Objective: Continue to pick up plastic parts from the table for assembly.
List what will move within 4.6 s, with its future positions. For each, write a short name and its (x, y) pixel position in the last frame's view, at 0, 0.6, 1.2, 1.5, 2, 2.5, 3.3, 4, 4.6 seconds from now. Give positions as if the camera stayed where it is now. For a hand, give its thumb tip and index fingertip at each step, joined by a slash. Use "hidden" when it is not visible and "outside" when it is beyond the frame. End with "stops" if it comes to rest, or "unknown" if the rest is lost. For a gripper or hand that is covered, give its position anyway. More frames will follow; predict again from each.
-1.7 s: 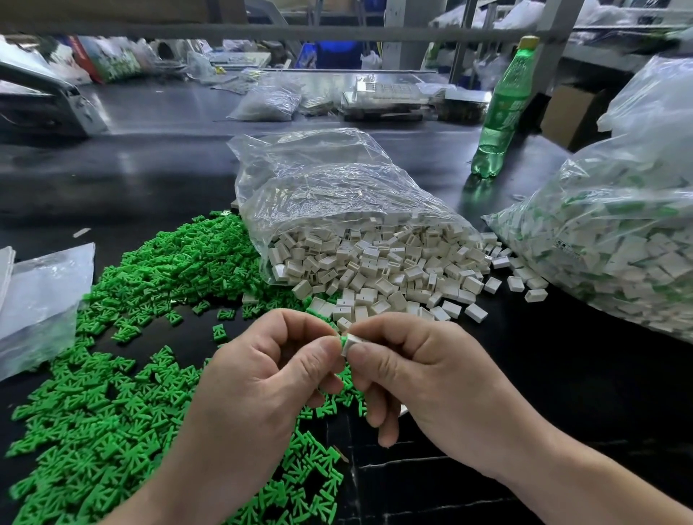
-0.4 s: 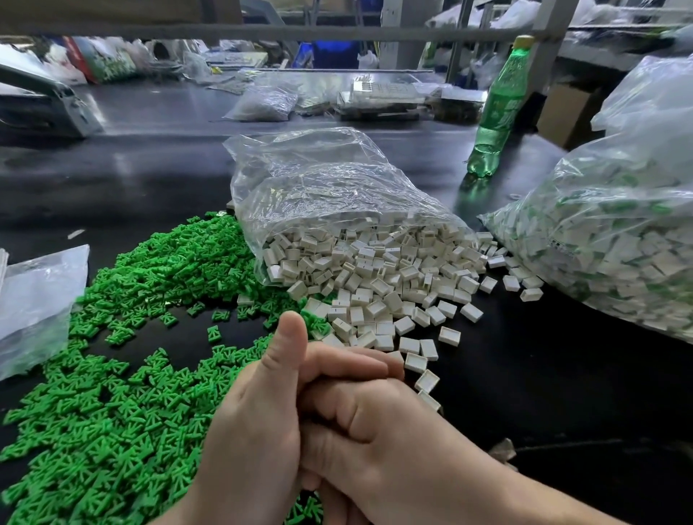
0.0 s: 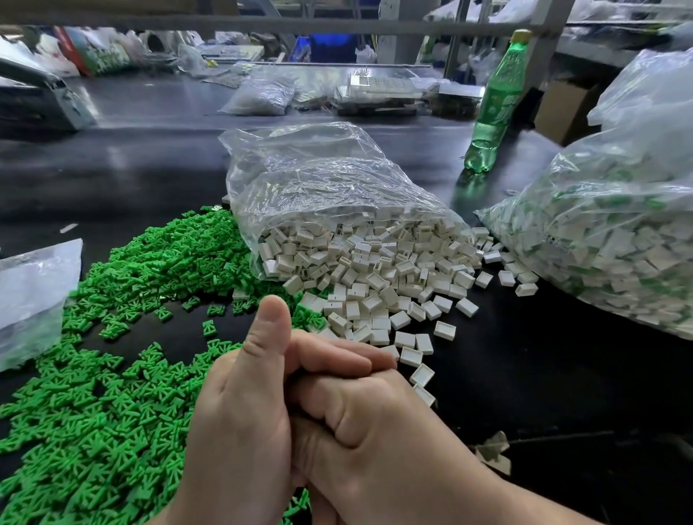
white plastic housing: hidden hidden (440, 330) hidden hidden hidden hidden hidden (407, 390)
white plastic housing: hidden hidden hidden hidden hidden hidden hidden (376, 337) (351, 335)

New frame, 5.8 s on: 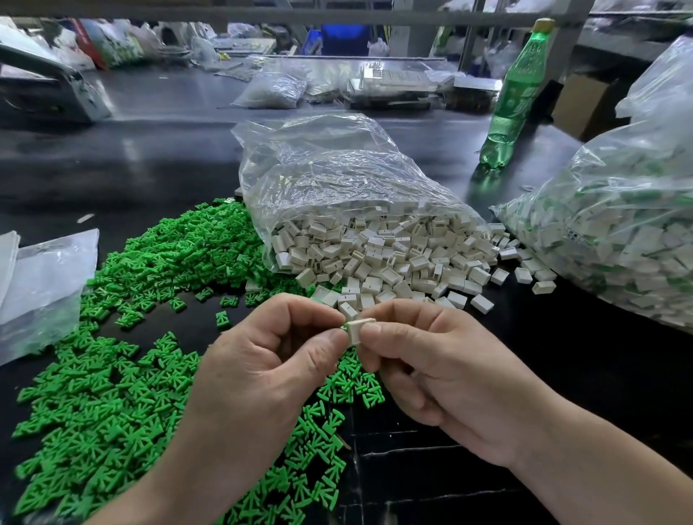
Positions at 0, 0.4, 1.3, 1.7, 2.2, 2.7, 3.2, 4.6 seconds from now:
white plastic housing: (361, 329) (364, 328) (349, 343) (359, 337) (371, 330) (383, 323) hidden hidden
green plastic clip: (345, 327) (348, 327) hidden hidden hidden (371, 324) hidden hidden
left hand: (357, 343)/(346, 325) (341, 350)/(345, 328) (352, 337)/(373, 322) (356, 337)/(377, 318) (352, 326)/(372, 302) (354, 330)/(345, 320) (360, 360)/(346, 356) (360, 342)/(354, 327)
right hand: (360, 337)/(352, 341) (360, 330)/(358, 341) (354, 342)/(327, 347) (356, 339)/(326, 346) (351, 325)/(350, 363) (379, 330)/(382, 341) (380, 316)/(380, 323) (357, 351)/(332, 313)

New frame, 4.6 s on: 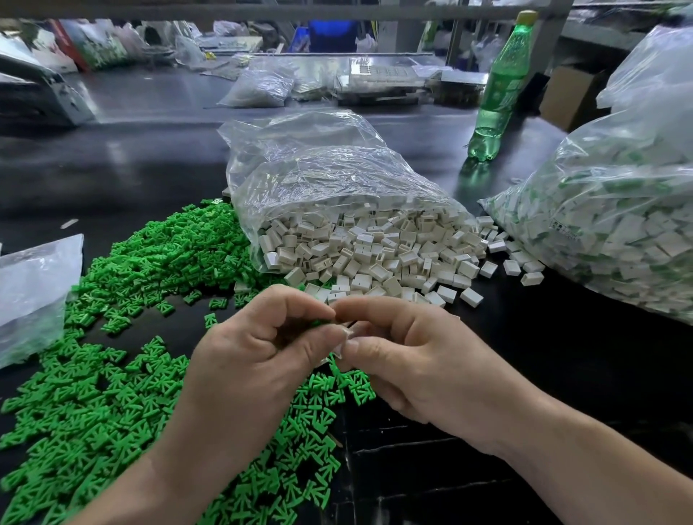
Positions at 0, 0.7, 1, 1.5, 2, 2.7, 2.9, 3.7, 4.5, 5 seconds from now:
white plastic housing: hidden (418, 373) (413, 370) hidden hidden hidden hidden hidden (414, 391) (412, 397)
white plastic housing: hidden (402, 346) (395, 348) hidden hidden hidden hidden hidden (393, 372) (389, 373)
white plastic housing: (344, 338) (362, 322) (355, 322) (350, 317) (339, 337) (340, 338) (340, 344) hidden (347, 326) (350, 343)
green plastic clip: hidden (321, 320) (326, 317) (311, 316) (330, 336) (330, 337) (330, 343) hidden (339, 326) (339, 342)
left hand: (346, 339)/(340, 324) (311, 307)/(325, 312) (313, 324)/(322, 309) (317, 330)/(316, 304) (324, 332)/(325, 328) (331, 325)/(360, 308) (332, 329)/(362, 320) (339, 341)/(355, 327) (337, 344)/(348, 318) (347, 352)/(346, 342)
right hand: (343, 349)/(318, 312) (361, 318)/(362, 317) (358, 327)/(347, 312) (348, 325)/(348, 327) (338, 335)/(333, 355) (343, 332)/(336, 358) (345, 338)/(346, 361) (342, 346)/(337, 369) (348, 326)/(346, 361) (345, 353)/(347, 365)

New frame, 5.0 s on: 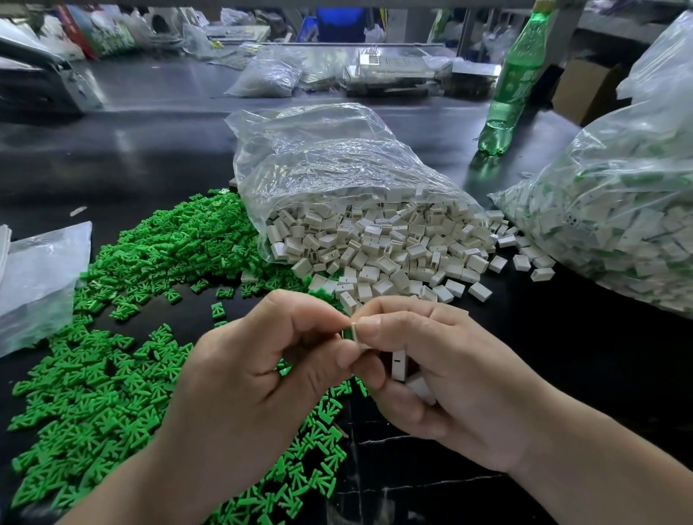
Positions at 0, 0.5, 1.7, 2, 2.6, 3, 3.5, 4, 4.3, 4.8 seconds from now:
white plastic housing: hidden hidden (392, 284) (387, 290) (362, 328) (362, 323) (361, 318) (358, 318) stops
green plastic clip: hidden hidden hidden hidden (337, 317) (351, 319) (348, 314) (349, 317) (351, 325) (348, 323)
left hand: (357, 342)/(356, 332) (351, 355)/(356, 326) (390, 393)/(386, 344) (360, 387)/(355, 367) (346, 329)/(350, 307) (348, 335)/(361, 310) (344, 329)/(347, 317) (343, 324)/(349, 313) (348, 312)/(380, 304) (352, 316)/(377, 302)
right hand: (355, 343)/(356, 356) (382, 301)/(377, 311) (387, 298)/(389, 312) (380, 306)/(378, 310) (355, 333)/(345, 341) (357, 334)/(348, 350) (358, 326)/(345, 332) (356, 317)/(353, 335) (366, 323)/(335, 332) (364, 316)/(332, 329)

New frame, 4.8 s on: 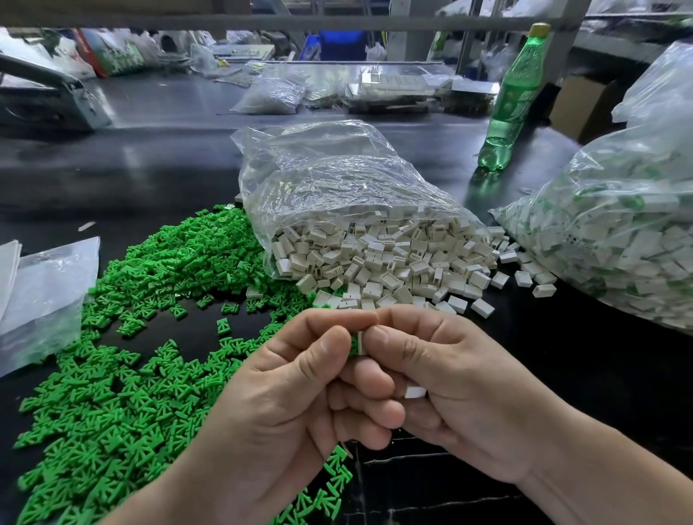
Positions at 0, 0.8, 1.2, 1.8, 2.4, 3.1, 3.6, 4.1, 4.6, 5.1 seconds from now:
white plastic housing: (362, 343) (359, 339) (357, 338) (467, 299) hidden hidden hidden hidden hidden hidden
green plastic clip: (354, 343) (352, 337) (350, 333) (460, 293) hidden hidden hidden hidden hidden hidden
white plastic housing: (444, 406) (444, 406) (444, 406) (444, 406) (436, 397) (378, 356) (383, 340) (375, 334) (371, 329) (368, 333)
green plastic clip: (379, 405) (379, 405) (379, 405) (379, 405) (370, 374) (359, 338) (356, 334) (361, 336) (355, 333) (355, 335)
left hand: (358, 337)/(382, 322) (362, 351)/(372, 338) (352, 345)/(375, 321) (352, 355)/(354, 331) (393, 420)/(380, 406) (359, 356)/(364, 332) (349, 345)/(356, 322) (352, 348)/(360, 333) (348, 348)/(356, 331) (359, 340)/(356, 326)
right hand: (369, 336)/(337, 347) (363, 347)/(351, 372) (360, 333)/(363, 373) (461, 280)/(435, 279) (424, 404)/(458, 394) (382, 357)/(372, 354) (381, 339)/(365, 336) (377, 335)/(375, 335) (367, 328)/(371, 341) (368, 334)/(367, 350)

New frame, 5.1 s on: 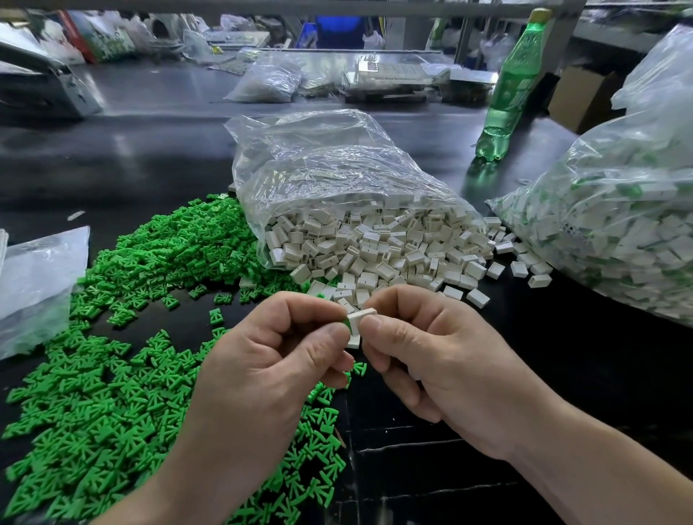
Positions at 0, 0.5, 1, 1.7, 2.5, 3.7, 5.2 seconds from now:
white plastic housing: (361, 320) (363, 345) (357, 344) (380, 330) (406, 314) hidden hidden
green plastic clip: (348, 324) (355, 345) hidden hidden (388, 313) hidden hidden
white plastic housing: hidden hidden hidden hidden hidden (377, 335) (379, 318)
left hand: (352, 329)/(349, 314) (357, 345)/(382, 323) (353, 344)/(371, 320) (354, 342)/(367, 321) (328, 319)/(342, 295) (344, 336)/(343, 346) (338, 319)/(360, 321)
right hand: (362, 323)/(360, 339) (364, 341)/(353, 349) (355, 334)/(351, 349) (352, 335)/(346, 347) (396, 317)/(391, 319) (387, 329)/(372, 336) (373, 331)/(374, 322)

